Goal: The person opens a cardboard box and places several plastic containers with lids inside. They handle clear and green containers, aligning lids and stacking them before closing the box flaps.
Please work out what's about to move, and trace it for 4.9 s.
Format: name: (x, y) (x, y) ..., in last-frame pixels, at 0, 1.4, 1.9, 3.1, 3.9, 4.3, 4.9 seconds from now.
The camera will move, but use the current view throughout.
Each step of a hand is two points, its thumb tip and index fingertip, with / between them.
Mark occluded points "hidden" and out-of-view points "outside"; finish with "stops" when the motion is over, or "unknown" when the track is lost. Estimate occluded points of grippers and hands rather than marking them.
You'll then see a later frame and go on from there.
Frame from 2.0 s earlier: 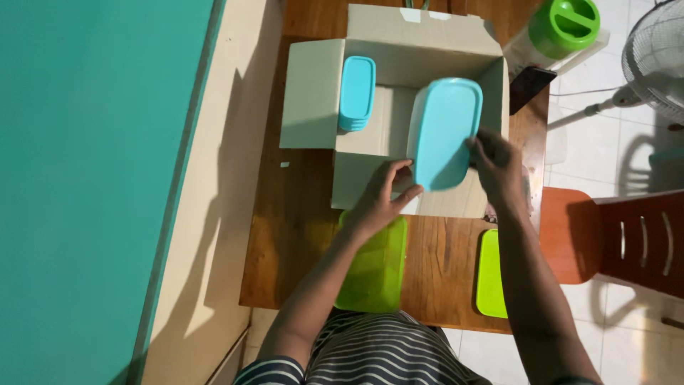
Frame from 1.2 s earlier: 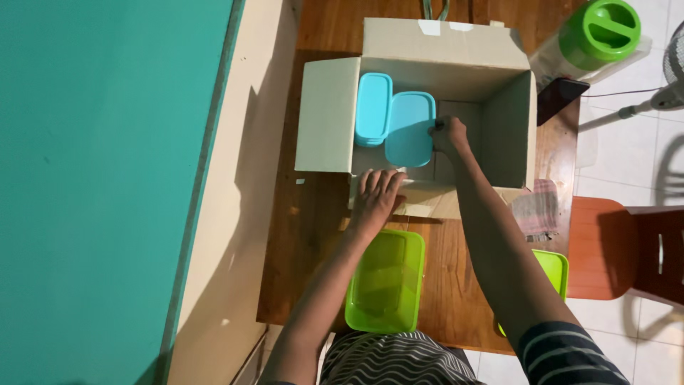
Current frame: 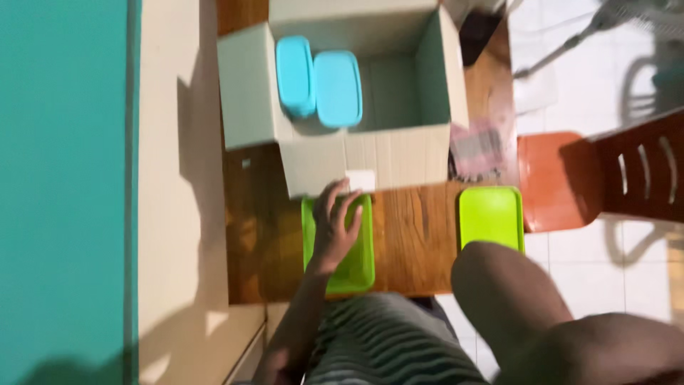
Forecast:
lime green rectangular lid: (491, 221) (491, 221) (491, 221) (526, 223) (576, 259) (562, 210) (486, 228)
left hand: (360, 222)/(356, 206) (449, 249)/(446, 230) (384, 246)/(412, 233) (484, 279)/(482, 249) (533, 249)/(507, 229) (500, 225)/(484, 209) (350, 217)/(344, 207)
right hand: (417, 295)/(413, 266) (513, 299)/(510, 292) (398, 272)/(391, 242) (537, 253)/(543, 248) (593, 257)/(614, 229) (595, 227)/(590, 214) (529, 236)/(526, 215)

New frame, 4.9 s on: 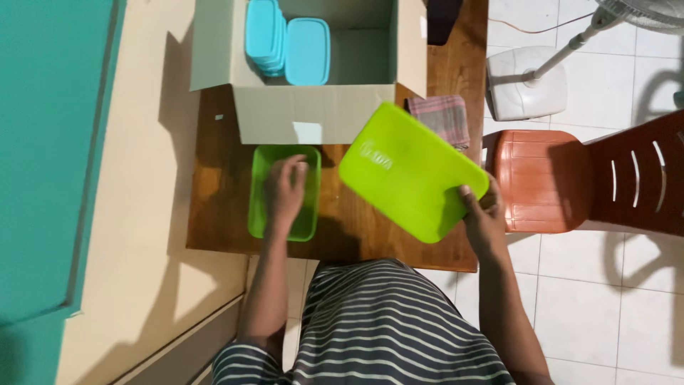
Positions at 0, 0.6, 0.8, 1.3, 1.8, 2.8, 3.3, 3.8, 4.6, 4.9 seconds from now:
lime green rectangular lid: (414, 172) (422, 191) (448, 203) (598, 234) (644, 245) (473, 227) (441, 226) (474, 214) (402, 219) (499, 202)
translucent green container: (284, 195) (341, 199) (346, 203) (395, 204) (406, 156) (368, 191) (361, 208) (363, 209) (360, 197) (360, 197)
left hand: (304, 165)/(301, 157) (316, 241)/(313, 236) (319, 244)/(323, 230) (351, 212)/(357, 210) (379, 163)/(393, 168) (380, 219)/(367, 208) (373, 238)/(384, 236) (367, 190)/(366, 166) (370, 253)/(388, 252) (353, 222)/(368, 227)
right hand: (465, 189)/(469, 172) (479, 221)/(473, 207) (507, 231)/(493, 211) (589, 273)/(568, 259) (620, 274)/(595, 277) (540, 235)/(525, 227) (504, 229)/(494, 223) (524, 238)/(509, 224) (470, 235)/(451, 199) (499, 235)/(510, 220)

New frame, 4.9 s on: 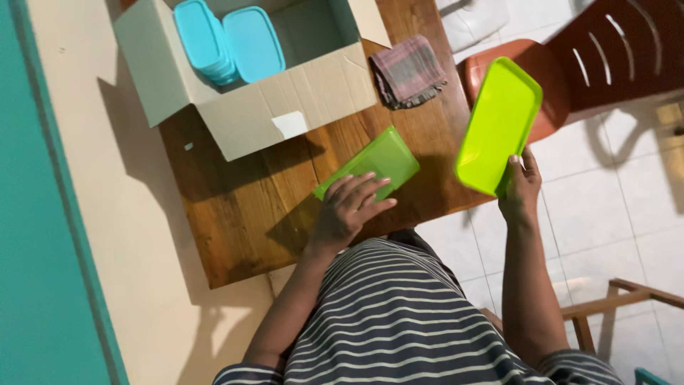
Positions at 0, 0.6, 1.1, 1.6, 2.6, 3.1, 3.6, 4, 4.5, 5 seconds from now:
lime green rectangular lid: (498, 127) (448, 151) (436, 162) (454, 145) (435, 160) (444, 160) (480, 178) (488, 208) (502, 177) (446, 126)
translucent green container: (372, 169) (372, 169) (372, 169) (372, 169) (369, 165) (372, 164) (382, 178) (393, 167) (400, 174) (449, 147)
left hand: (374, 199)/(392, 197) (384, 232)/(389, 227) (407, 212)/(421, 207) (426, 156)/(404, 127) (365, 179)/(350, 154) (366, 178)/(351, 152) (394, 208)/(396, 184) (392, 205)/(408, 196) (409, 194)/(410, 186) (388, 135)/(365, 105)
right hand: (510, 158)/(514, 141) (481, 157)/(483, 144) (462, 165)/(464, 154) (440, 153)/(418, 123) (433, 133)/(433, 118) (475, 139)/(476, 130) (514, 169)/(521, 157) (500, 180)/(505, 166) (504, 135)/(509, 117) (521, 81)/(478, 81)

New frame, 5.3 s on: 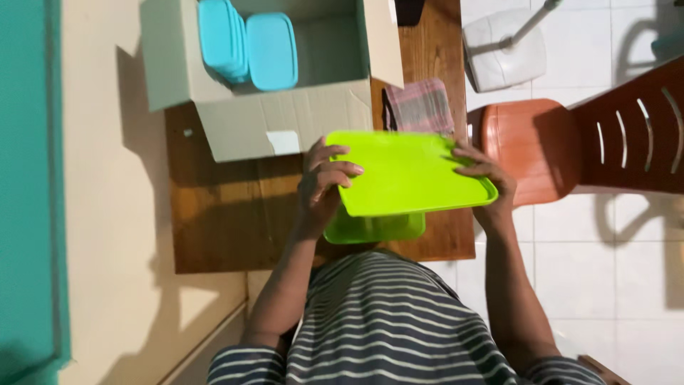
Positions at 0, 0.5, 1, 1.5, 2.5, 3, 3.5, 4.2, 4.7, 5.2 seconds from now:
lime green rectangular lid: (408, 173) (417, 174) (382, 216) (377, 202) (374, 216) (372, 220) stops
left hand: (349, 179)/(344, 184) (351, 175)/(348, 164) (342, 219)/(318, 201) (339, 205)/(316, 190) (382, 175)/(372, 172) (367, 186)/(361, 181) (370, 180)/(360, 179) (373, 181)/(361, 181) (374, 179)/(362, 181) (386, 177)/(380, 181)
right hand: (453, 183)/(458, 169) (465, 177)/(479, 161) (421, 201)/(432, 174) (415, 186)/(426, 163) (387, 171)/(392, 171) (384, 172)/(395, 177) (382, 175)/(394, 177) (381, 170)/(392, 175) (380, 172)/(389, 175) (387, 166)/(393, 169)

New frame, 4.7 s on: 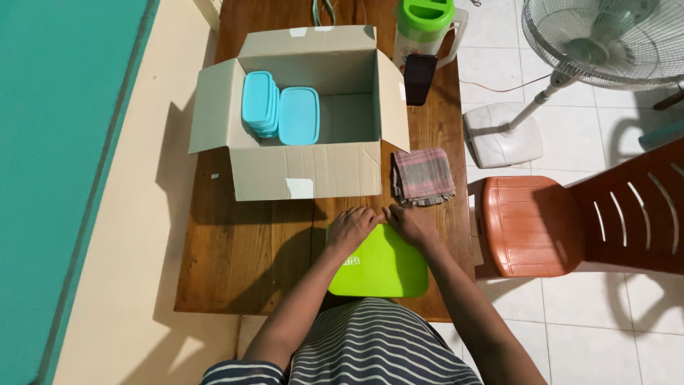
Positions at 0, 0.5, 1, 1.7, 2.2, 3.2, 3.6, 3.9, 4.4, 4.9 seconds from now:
left hand: (380, 218)/(369, 220) (391, 217)/(385, 221) (392, 218)/(386, 222) (373, 213)/(365, 226) (373, 211)/(367, 217) (342, 227)/(332, 222) (362, 213)/(355, 208) (348, 220)/(344, 224) (364, 203)/(357, 202) (360, 201)/(352, 205)
right hand: (385, 211)/(394, 216) (392, 208)/(398, 212) (393, 205)/(400, 212) (393, 205)/(401, 212) (393, 207)/(397, 210) (406, 204)/(410, 210) (372, 213)/(380, 213) (378, 216)/(390, 220) (374, 220)/(371, 199) (371, 208)/(384, 206)

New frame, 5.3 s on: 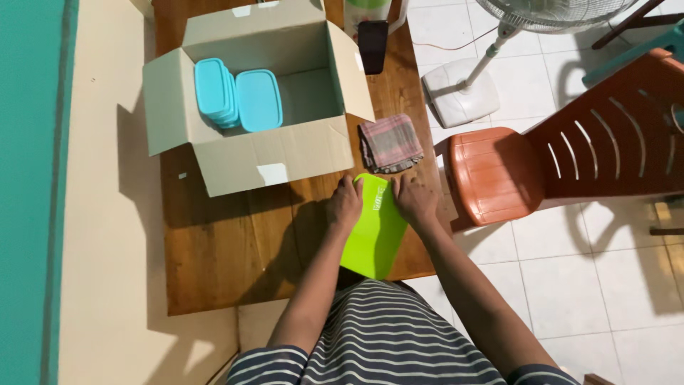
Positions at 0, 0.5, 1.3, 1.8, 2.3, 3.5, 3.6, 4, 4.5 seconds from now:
lime green rectangular lid: (375, 226) (381, 212) (378, 224) (356, 271) (301, 100) (323, 105) (321, 104) (312, 99) (318, 123)
open cardboard box: (263, 94) (263, 94) (263, 94) (263, 94) (263, 94) (275, 93) (274, 94) (273, 104) (281, 123)
left hand: (362, 181)/(350, 184) (401, 171)/(393, 171) (342, 195)/(336, 196) (325, 284)/(319, 261) (269, 97)/(244, 74) (295, 100)/(289, 94) (296, 107)/(287, 93) (314, 132)/(311, 112) (283, 180)/(280, 168)
right hand: (395, 182)/(406, 185) (409, 176)/(416, 168) (411, 191)/(413, 183) (408, 248)/(411, 237) (356, 157)/(371, 143) (348, 156)/(354, 122) (349, 159)/(355, 126) (340, 156)/(342, 132) (349, 164)/(348, 154)

